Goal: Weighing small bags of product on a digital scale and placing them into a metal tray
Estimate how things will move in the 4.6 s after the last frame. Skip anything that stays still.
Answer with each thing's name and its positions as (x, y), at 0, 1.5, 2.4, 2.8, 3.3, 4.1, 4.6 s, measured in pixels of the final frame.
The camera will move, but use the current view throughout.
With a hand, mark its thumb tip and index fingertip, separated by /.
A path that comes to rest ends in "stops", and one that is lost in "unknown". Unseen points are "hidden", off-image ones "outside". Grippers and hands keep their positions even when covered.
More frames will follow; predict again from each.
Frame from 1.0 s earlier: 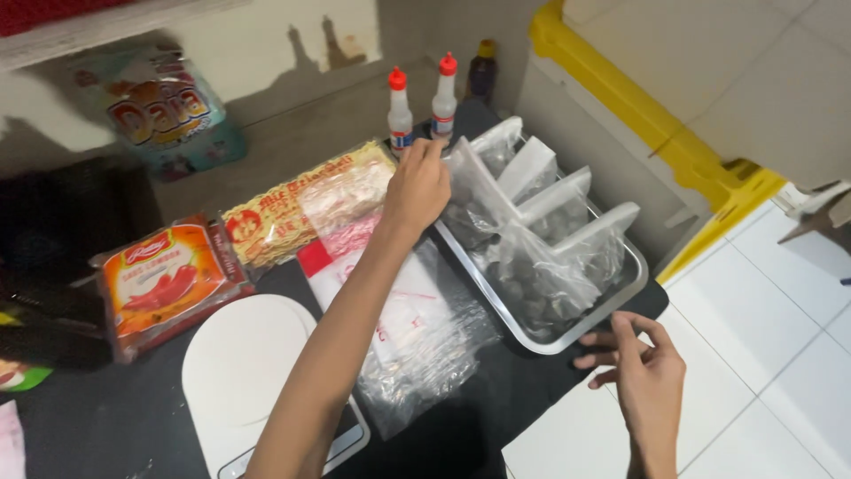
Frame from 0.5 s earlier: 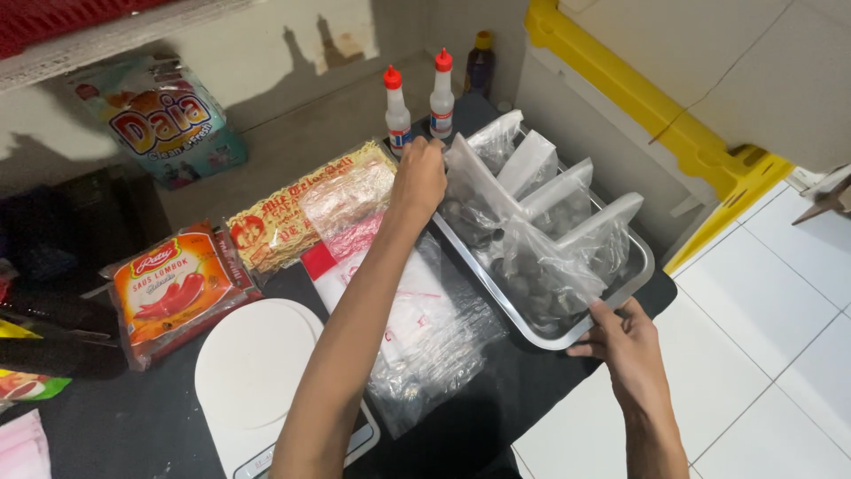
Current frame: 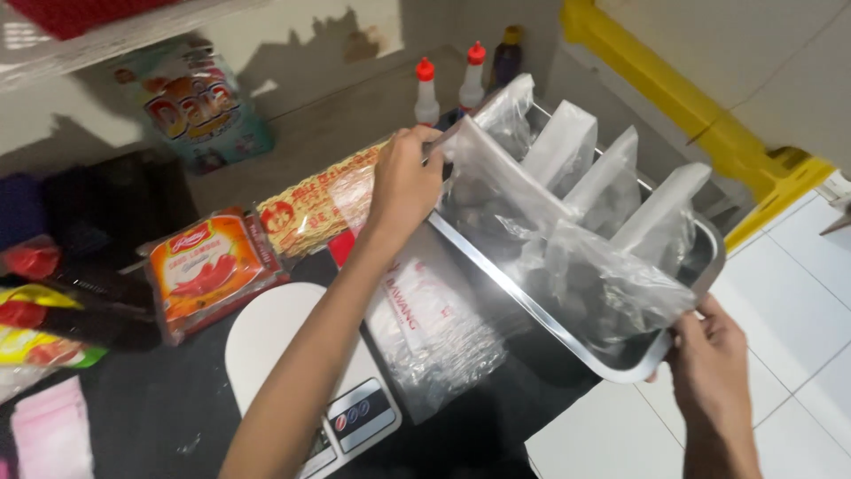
metal tray with filled plastic bags: (572, 239) (282, 359) (290, 356) (288, 358) (291, 358) (247, 431) outside
left hand: (436, 153)/(444, 140) outside/(119, 454) outside/(172, 446) outside/(166, 446) outside/(145, 451) outside outside
right hand: (668, 315)/(655, 299) (396, 261)/(400, 282) (405, 263)/(410, 287) (401, 264)/(412, 292) (411, 272)/(408, 277) (366, 288)/(367, 288) (196, 411)/(214, 402)

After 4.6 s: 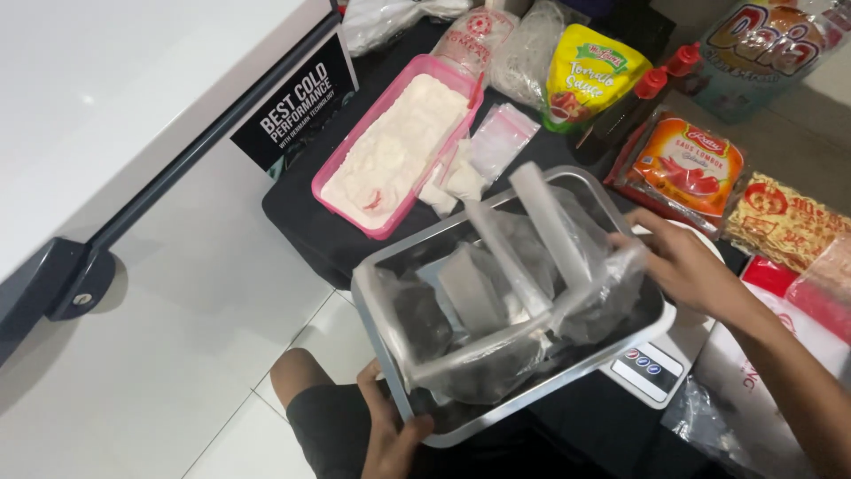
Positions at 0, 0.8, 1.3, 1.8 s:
metal tray with filled plastic bags: (512, 303) (495, 277) (497, 269) (497, 265)
left hand: (428, 410)/(394, 358) (452, 394)/(449, 384) (450, 378)/(435, 397) (431, 363)/(411, 381)
right hand: (616, 243)/(610, 247) (560, 180)/(559, 181) (558, 176)/(559, 167) (557, 175)/(559, 161)

